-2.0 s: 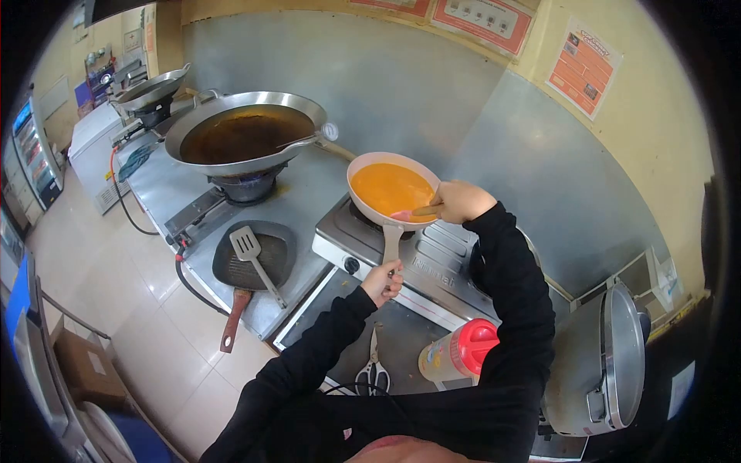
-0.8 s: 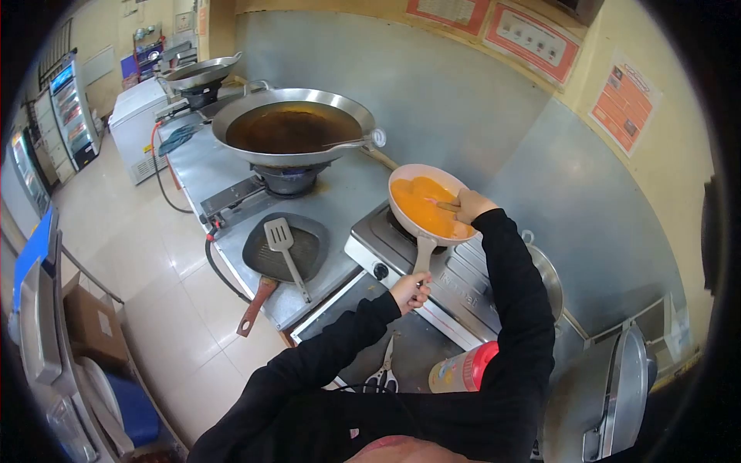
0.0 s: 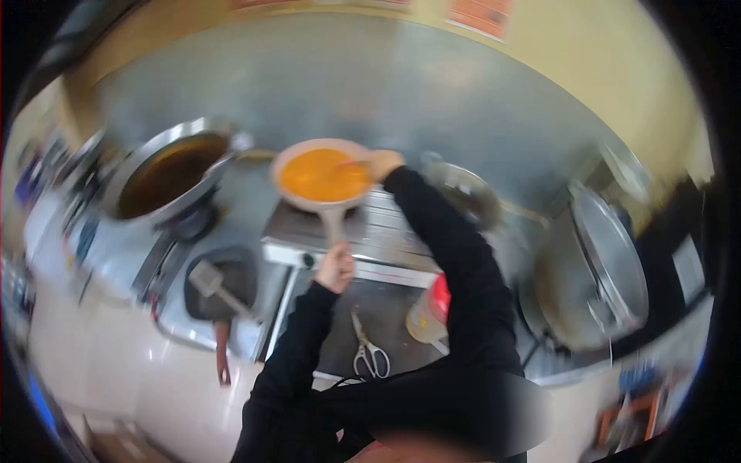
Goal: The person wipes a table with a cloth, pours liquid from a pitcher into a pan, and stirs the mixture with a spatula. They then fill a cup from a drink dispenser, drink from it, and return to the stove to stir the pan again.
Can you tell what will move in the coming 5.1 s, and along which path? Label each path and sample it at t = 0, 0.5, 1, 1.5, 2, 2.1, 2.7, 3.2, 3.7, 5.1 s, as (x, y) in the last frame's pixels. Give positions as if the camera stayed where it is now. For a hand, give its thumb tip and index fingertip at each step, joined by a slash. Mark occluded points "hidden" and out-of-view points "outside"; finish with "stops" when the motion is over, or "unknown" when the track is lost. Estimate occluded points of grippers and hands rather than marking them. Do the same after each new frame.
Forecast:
pink frying pan with beige handle: (324, 177) (359, 188) (338, 185) (319, 171) (316, 167) (317, 166) (320, 166) (319, 165) (318, 166) (319, 172)
pink spatula with wooden handle: (354, 164) (352, 170) (349, 176) (345, 184) (325, 155) (326, 149) (355, 172) (330, 152) (351, 139) (339, 178)
right hand: (362, 176)/(353, 169) (346, 194)/(346, 183) (361, 185)/(373, 182) (364, 180)/(366, 172) (330, 156)/(338, 151) (330, 151)/(338, 146) (372, 165)/(376, 160) (344, 152)/(344, 148) (355, 138)/(372, 138) (349, 177)/(355, 168)

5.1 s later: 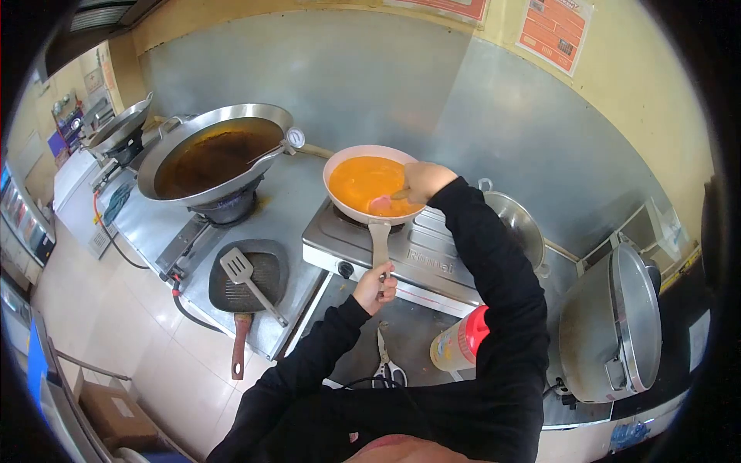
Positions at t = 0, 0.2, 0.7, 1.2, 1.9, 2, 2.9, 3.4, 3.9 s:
pink spatula with wooden handle: (395, 197) (386, 181) (388, 155) (388, 199) (388, 157) (400, 155) (395, 176) (403, 206) (391, 165)
right hand: (405, 197)/(413, 188) (388, 180)/(396, 167) (388, 158)/(406, 146) (405, 198)/(405, 191) (396, 157)/(406, 156) (402, 157)/(415, 156) (410, 179)/(429, 173) (415, 203)/(421, 197) (397, 164)/(408, 160)

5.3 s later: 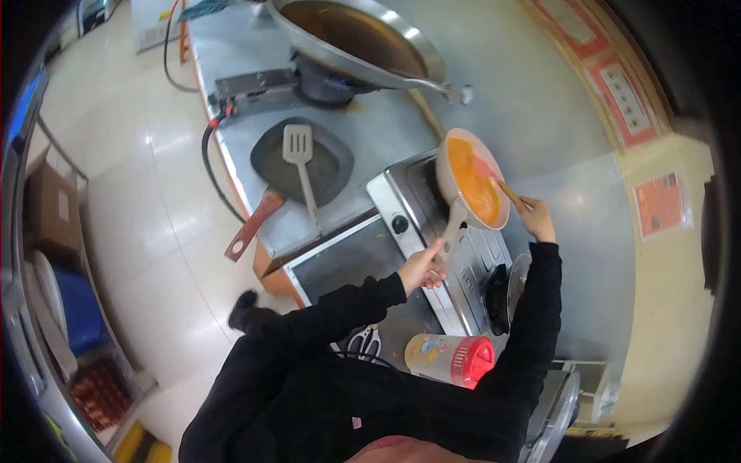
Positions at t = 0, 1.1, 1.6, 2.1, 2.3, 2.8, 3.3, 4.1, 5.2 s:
pink frying pan with beige handle: (471, 181) (459, 181) (459, 181) (473, 179) (476, 180) (485, 184) stops
pink spatula with wooden handle: (502, 186) (489, 201) (492, 202) (498, 207) (499, 195) (526, 196) (503, 197) (519, 202) (508, 221)
left hand: (437, 240)/(447, 264) (397, 224)/(392, 232) (405, 222)/(399, 234) (456, 236)/(453, 244) (456, 238)/(453, 243) (460, 238)/(464, 244) stops
right hand: (519, 202)/(520, 199) (509, 218)/(513, 213) (516, 222)/(518, 216) (509, 216)/(517, 218) (499, 196)/(512, 204) (543, 213)/(543, 209) (515, 210)/(517, 209) (524, 205)/(526, 218) (523, 239)/(521, 228)

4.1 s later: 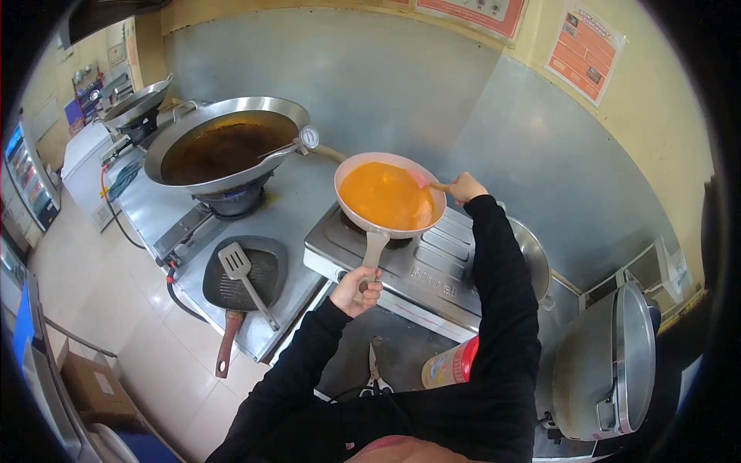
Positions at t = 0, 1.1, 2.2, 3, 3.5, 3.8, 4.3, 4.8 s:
pink spatula with wooden handle: (432, 185) (407, 222) (418, 214) (406, 184) (420, 218) (411, 209) (410, 184) (433, 217)
right hand: (436, 185)/(452, 193) (434, 227)/(427, 217) (451, 214)/(448, 208) (424, 195)/(421, 185) (460, 220)/(449, 205) (441, 215)/(437, 201) (425, 187)/(426, 179) (465, 221)/(458, 207)

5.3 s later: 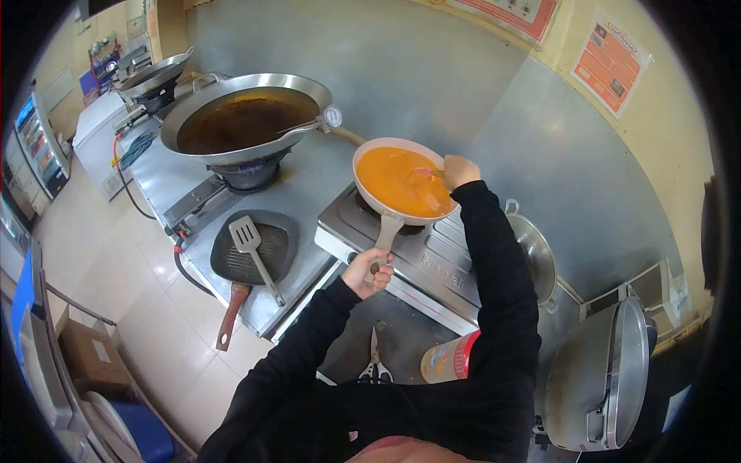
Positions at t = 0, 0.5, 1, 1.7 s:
pink spatula with wooden handle: (433, 172) (441, 174) (429, 189) (449, 159)
right hand: (444, 172)/(449, 168) (474, 183)/(466, 176) (442, 190)/(451, 182) (452, 159)/(471, 162)

